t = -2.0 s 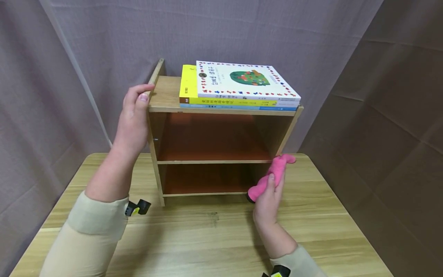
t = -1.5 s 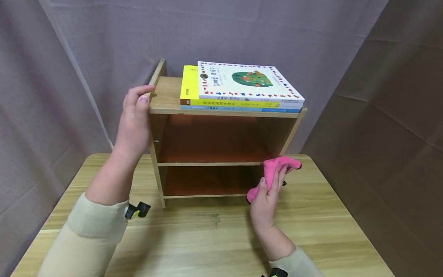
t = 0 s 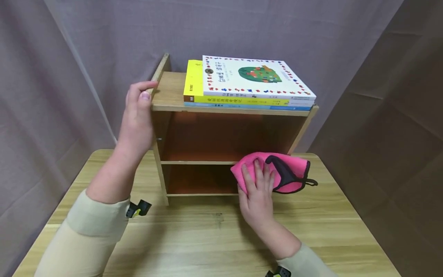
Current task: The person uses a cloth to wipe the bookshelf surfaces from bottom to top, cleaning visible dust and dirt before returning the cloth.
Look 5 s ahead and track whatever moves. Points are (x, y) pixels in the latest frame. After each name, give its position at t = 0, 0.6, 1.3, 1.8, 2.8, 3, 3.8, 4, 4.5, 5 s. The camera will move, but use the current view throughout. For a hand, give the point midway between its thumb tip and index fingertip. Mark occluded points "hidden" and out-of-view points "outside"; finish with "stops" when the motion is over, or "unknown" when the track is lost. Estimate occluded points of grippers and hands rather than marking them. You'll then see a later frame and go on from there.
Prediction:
pink cloth with black trim: (271, 172) (264, 171) (259, 170) (252, 166) (232, 162) (227, 161) (211, 158) (207, 157) (203, 157) (197, 164)
right hand: (248, 175) (238, 176) (233, 178) (226, 178) (206, 179) (202, 178) (184, 176) (180, 175) (176, 175) (196, 150)

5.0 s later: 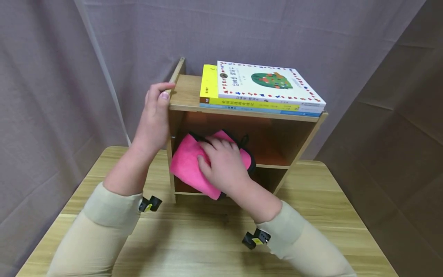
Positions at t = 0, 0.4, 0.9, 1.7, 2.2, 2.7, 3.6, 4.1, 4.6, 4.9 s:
pink cloth with black trim: (206, 163) (205, 163) (207, 162) (214, 160) (212, 160) (215, 158) (217, 155) (208, 156) (198, 159) (197, 161)
right hand: (206, 150) (216, 150) (228, 150) (238, 143) (227, 156) (212, 166) (206, 159) (194, 164) (184, 173) (183, 177)

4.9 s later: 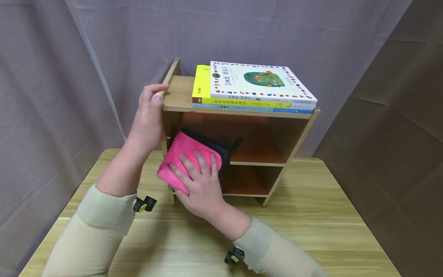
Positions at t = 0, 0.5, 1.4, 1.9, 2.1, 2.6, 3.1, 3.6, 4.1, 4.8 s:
pink cloth with black trim: (192, 161) (189, 169) (180, 184) (181, 185) (183, 188) (185, 188) (184, 189) (184, 190) (184, 191) (186, 193)
right hand: (180, 177) (178, 187) (179, 197) (182, 200) (184, 202) (185, 203) (188, 202) (190, 200) (193, 198) (197, 200)

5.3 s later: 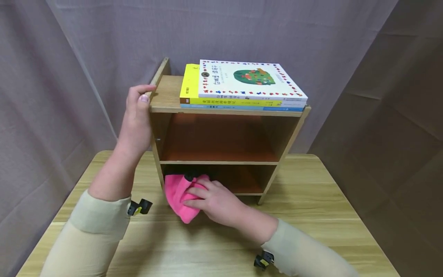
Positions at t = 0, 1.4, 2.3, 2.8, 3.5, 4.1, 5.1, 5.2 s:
pink cloth with black trim: (186, 196) (205, 193) (244, 147) (258, 139) (262, 138) (257, 140) (247, 145) (246, 145)
right hand: (198, 204) (221, 208) (255, 166) (269, 156) (275, 152) (259, 154) (238, 158) (238, 158)

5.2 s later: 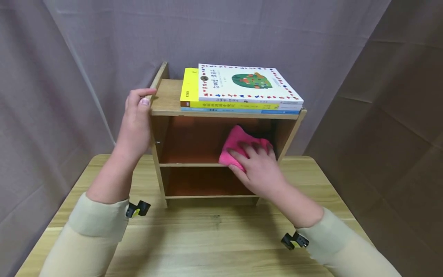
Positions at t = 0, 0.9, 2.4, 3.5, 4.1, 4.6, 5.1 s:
pink cloth with black trim: (244, 147) (238, 148) (198, 147) (183, 149) (183, 149) (183, 148) (185, 144)
left hand: (160, 95) (160, 95) (160, 95) (154, 95) (155, 154) (172, 166) (173, 168)
right hand: (236, 160) (230, 160) (190, 163) (175, 165) (175, 164) (178, 163) (181, 155)

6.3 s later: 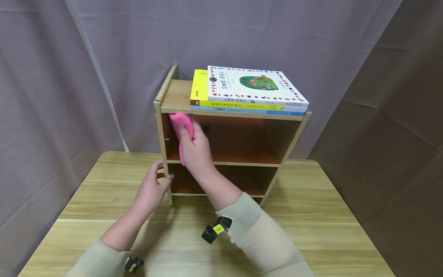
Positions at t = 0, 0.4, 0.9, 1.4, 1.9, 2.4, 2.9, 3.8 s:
pink cloth with black trim: (182, 134) (171, 136) (173, 137) (178, 142) (185, 147) (185, 146) (186, 147) (206, 146)
right hand: (186, 121) (173, 127) (177, 139) (182, 151) (181, 165) (182, 162) (190, 164) (214, 164)

